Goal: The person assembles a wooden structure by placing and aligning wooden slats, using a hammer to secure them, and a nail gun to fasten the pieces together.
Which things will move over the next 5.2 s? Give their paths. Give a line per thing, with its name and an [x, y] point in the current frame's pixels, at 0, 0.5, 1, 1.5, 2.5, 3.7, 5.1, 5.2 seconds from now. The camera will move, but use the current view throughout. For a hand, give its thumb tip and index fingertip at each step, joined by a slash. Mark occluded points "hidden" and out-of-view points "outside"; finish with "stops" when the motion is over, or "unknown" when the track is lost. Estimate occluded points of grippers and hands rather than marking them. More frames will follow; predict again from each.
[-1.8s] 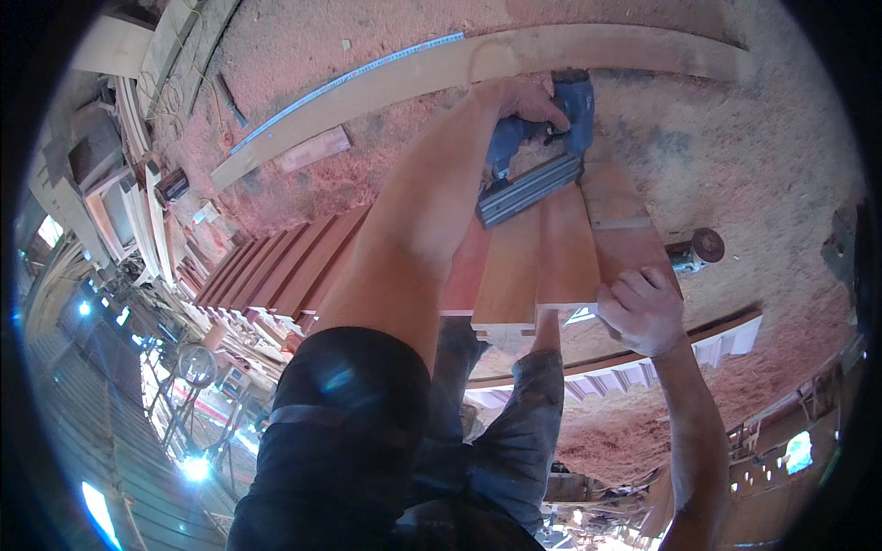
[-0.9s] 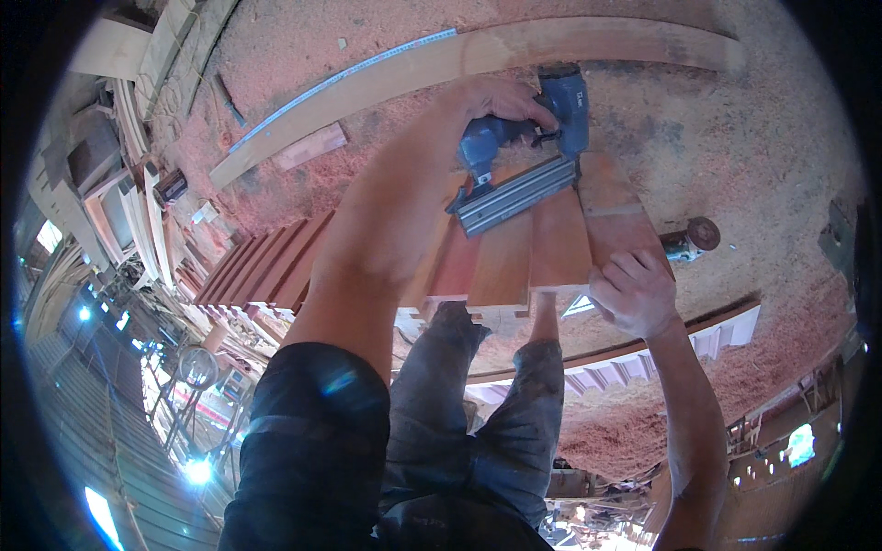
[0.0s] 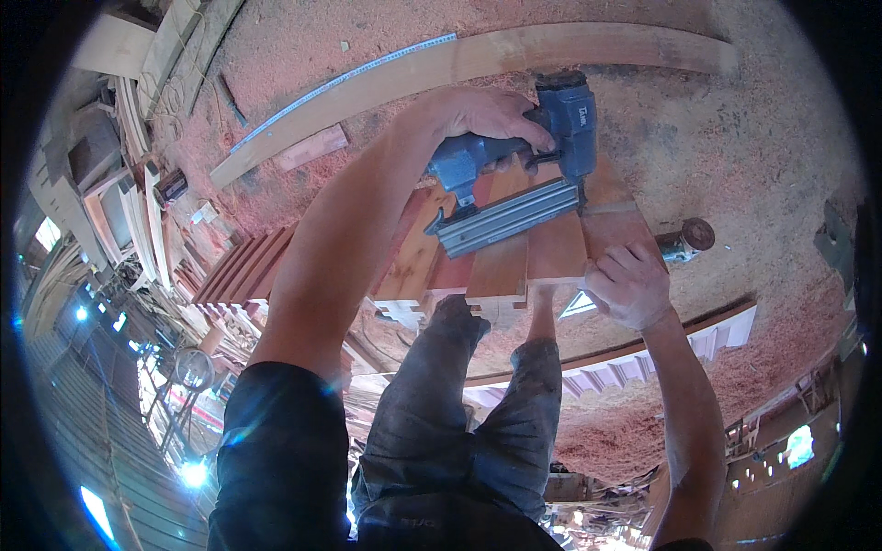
blue pneumatic nail gun: [521, 163] [517, 171] [510, 179] [512, 192] [283, 199] [460, 429] [447, 340] [447, 340]
long ribbed wooden slat panel: [407, 251] [398, 256] [385, 254] [382, 255] [411, 253] [351, 260] [315, 220] [317, 222]
left hand: [552, 153]/[539, 155] [553, 165]/[529, 162] [543, 169]/[515, 165] [545, 193]/[524, 185] [291, 260]/[269, 221] [463, 431]/[461, 425] [495, 364]/[488, 356] [496, 366]/[494, 356]
right hand: [594, 286]/[590, 273] [593, 286]/[590, 273] [591, 283]/[601, 257] [585, 281]/[604, 253] [589, 269]/[584, 240] [602, 239]/[605, 207] [649, 211]/[653, 180] [644, 215]/[654, 178]

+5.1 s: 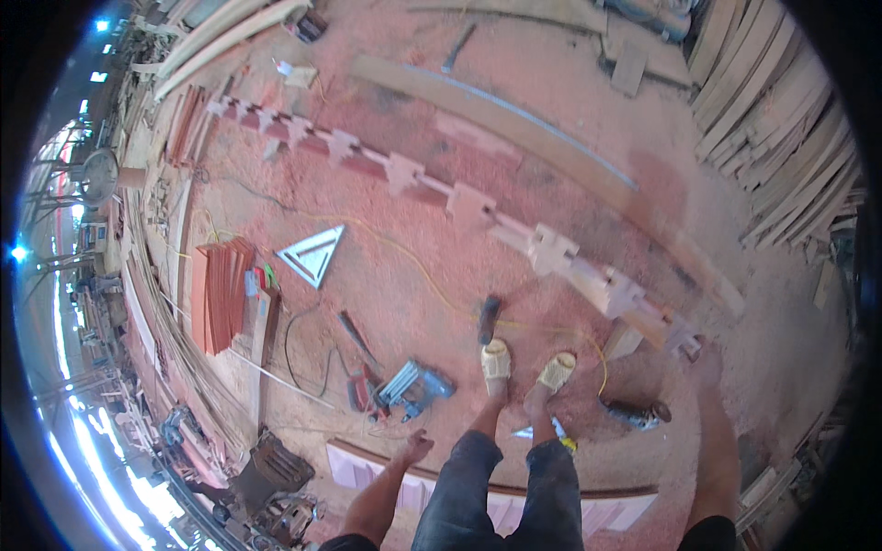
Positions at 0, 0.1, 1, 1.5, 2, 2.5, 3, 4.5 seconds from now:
long ribbed wooden slat panel: [420, 183] [425, 186] [417, 177] [425, 182] [412, 179] [368, 158] [348, 156] [353, 150]
left hand: [433, 442]/[424, 431] [445, 443]/[439, 433] [438, 479]/[428, 465] [435, 487]/[426, 473] [382, 387]/[376, 369] [383, 128]/[374, 103] [380, 170]/[370, 136] [337, 183]/[362, 150]
right hand: [685, 355]/[696, 338] [680, 357]/[696, 337] [650, 343]/[676, 314] [640, 329]/[665, 295] [631, 318]/[666, 286] [463, 215]/[485, 184] [461, 219]/[493, 199] [354, 278]/[382, 274]

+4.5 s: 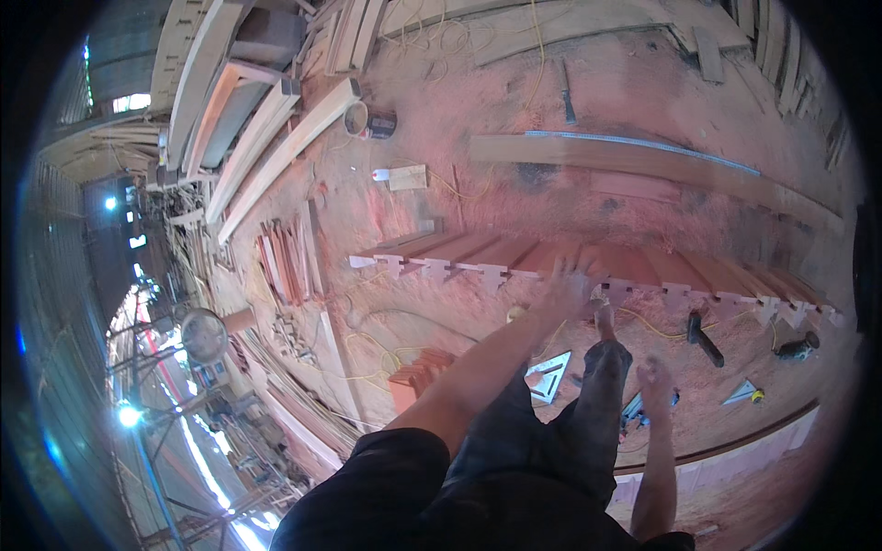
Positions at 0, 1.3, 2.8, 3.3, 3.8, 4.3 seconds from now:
long ribbed wooden slat panel: [593, 269] [635, 257] [670, 223] [676, 216] [667, 200] [601, 192]
left hand: [595, 306]/[602, 267] [535, 276]/[520, 235] [536, 265]/[513, 236] [519, 251]/[506, 231] [566, 197]/[551, 180] [587, 170]/[577, 159]
right hand: [638, 371]/[651, 356] [607, 485]/[596, 488] [721, 277]/[712, 254] [708, 276]/[707, 246] [709, 283]/[703, 256] [722, 285]/[719, 266]

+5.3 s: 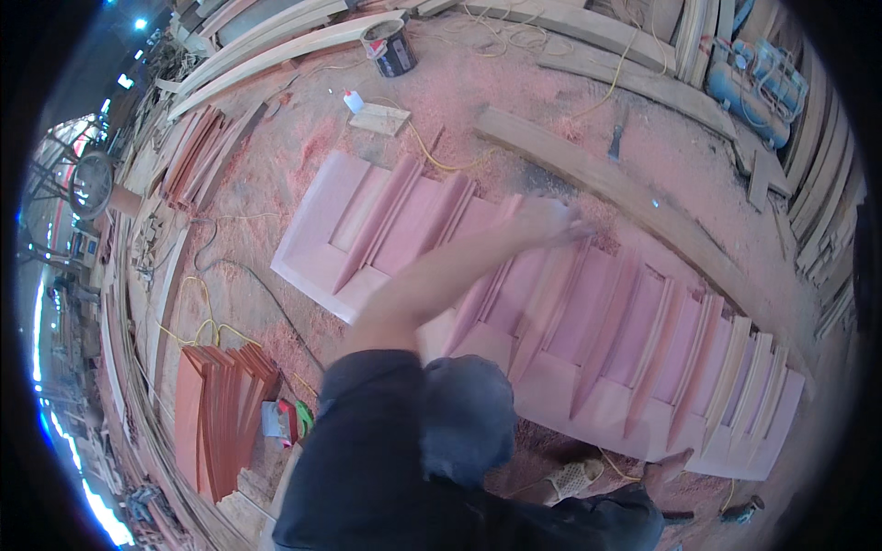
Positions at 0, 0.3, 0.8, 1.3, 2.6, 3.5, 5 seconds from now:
long ribbed wooden slat panel: [558, 320] [565, 325] [561, 330] [569, 340] stops
small sledgehammer with black handle: [675, 518] [675, 518] [675, 518] [675, 518] [547, 234] [559, 222] [437, 244]
left hand: [583, 237]/[575, 215] [411, 301]/[400, 281] [407, 312]/[396, 290] [413, 312]/[399, 290] [594, 262]/[601, 216] [629, 211]/[611, 221] [505, 264]/[501, 250]
right hand: [691, 450]/[684, 443] [682, 447]/[673, 451] [679, 447]/[668, 438] [656, 504]/[652, 508] [668, 242]/[656, 233] [586, 309]/[622, 292] [637, 334]/[671, 323]

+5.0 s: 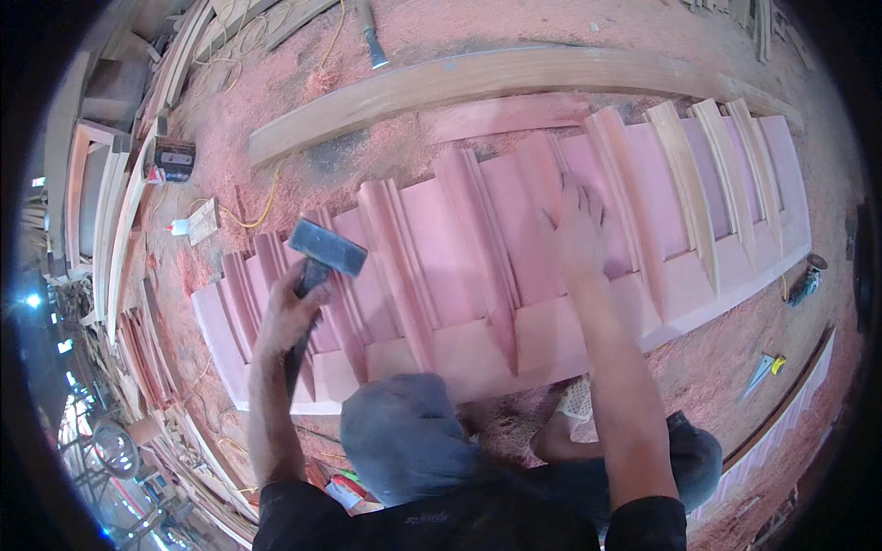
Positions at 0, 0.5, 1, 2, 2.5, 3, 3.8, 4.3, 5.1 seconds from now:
small sledgehammer with black handle: [314, 278] [337, 100] [383, 143] [310, 114] [347, 181] [387, 430] [438, 443] [331, 456] [273, 204]
left hand: [330, 286]/[324, 269] [388, 82]/[382, 78] [407, 146]/[424, 135] [335, 125]/[340, 119] [323, 202]/[325, 179] [347, 437]/[335, 424] [412, 439]/[404, 430] [317, 464]/[318, 445] [278, 210]/[282, 203]
right hand: [539, 215]/[571, 174] [536, 224]/[568, 179] [538, 221]/[568, 176] [461, 237]/[480, 197] [469, 231]/[489, 190] [485, 224]/[502, 183] [482, 247]/[506, 202] [401, 269]/[418, 222] [388, 286]/[406, 237]

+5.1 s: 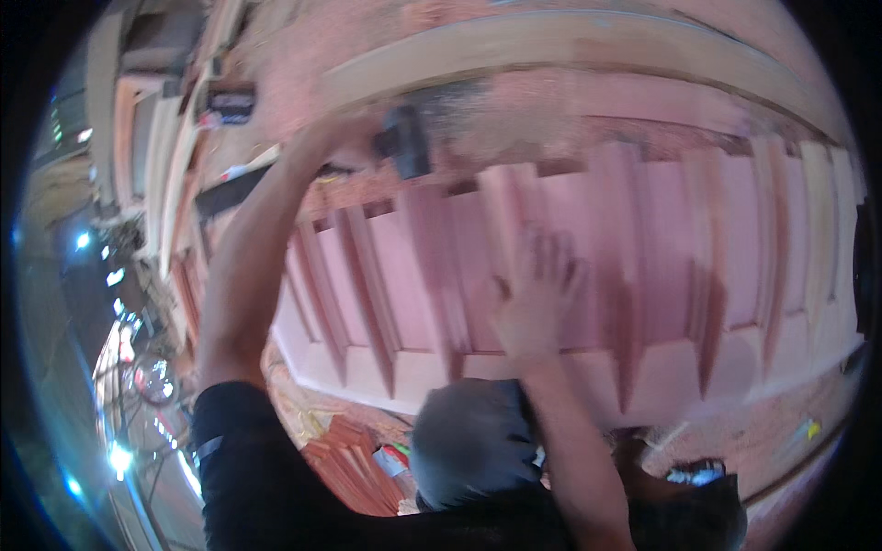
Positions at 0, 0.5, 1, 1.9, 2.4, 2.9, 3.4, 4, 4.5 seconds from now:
small sledgehammer with black handle: [351, 152] [386, 97] [602, 75] [367, 428] hidden hidden hidden hidden hidden
left hand: [364, 170]/[368, 159] [402, 116]/[415, 90] [615, 100]/[613, 88] [380, 441]/[375, 421] [464, 448]/[460, 439] [466, 460]/[464, 452] [461, 464]/[461, 456] [459, 453]/[459, 444] [393, 414]/[396, 403]
right hand: [499, 280]/[531, 227] [639, 224]/[693, 191] [672, 213]/[713, 195] [768, 176]/[743, 175] [821, 263]/[805, 252] [733, 368]/[759, 336] [733, 354]/[763, 323] [792, 339]/[787, 339] [741, 223]/[775, 196]

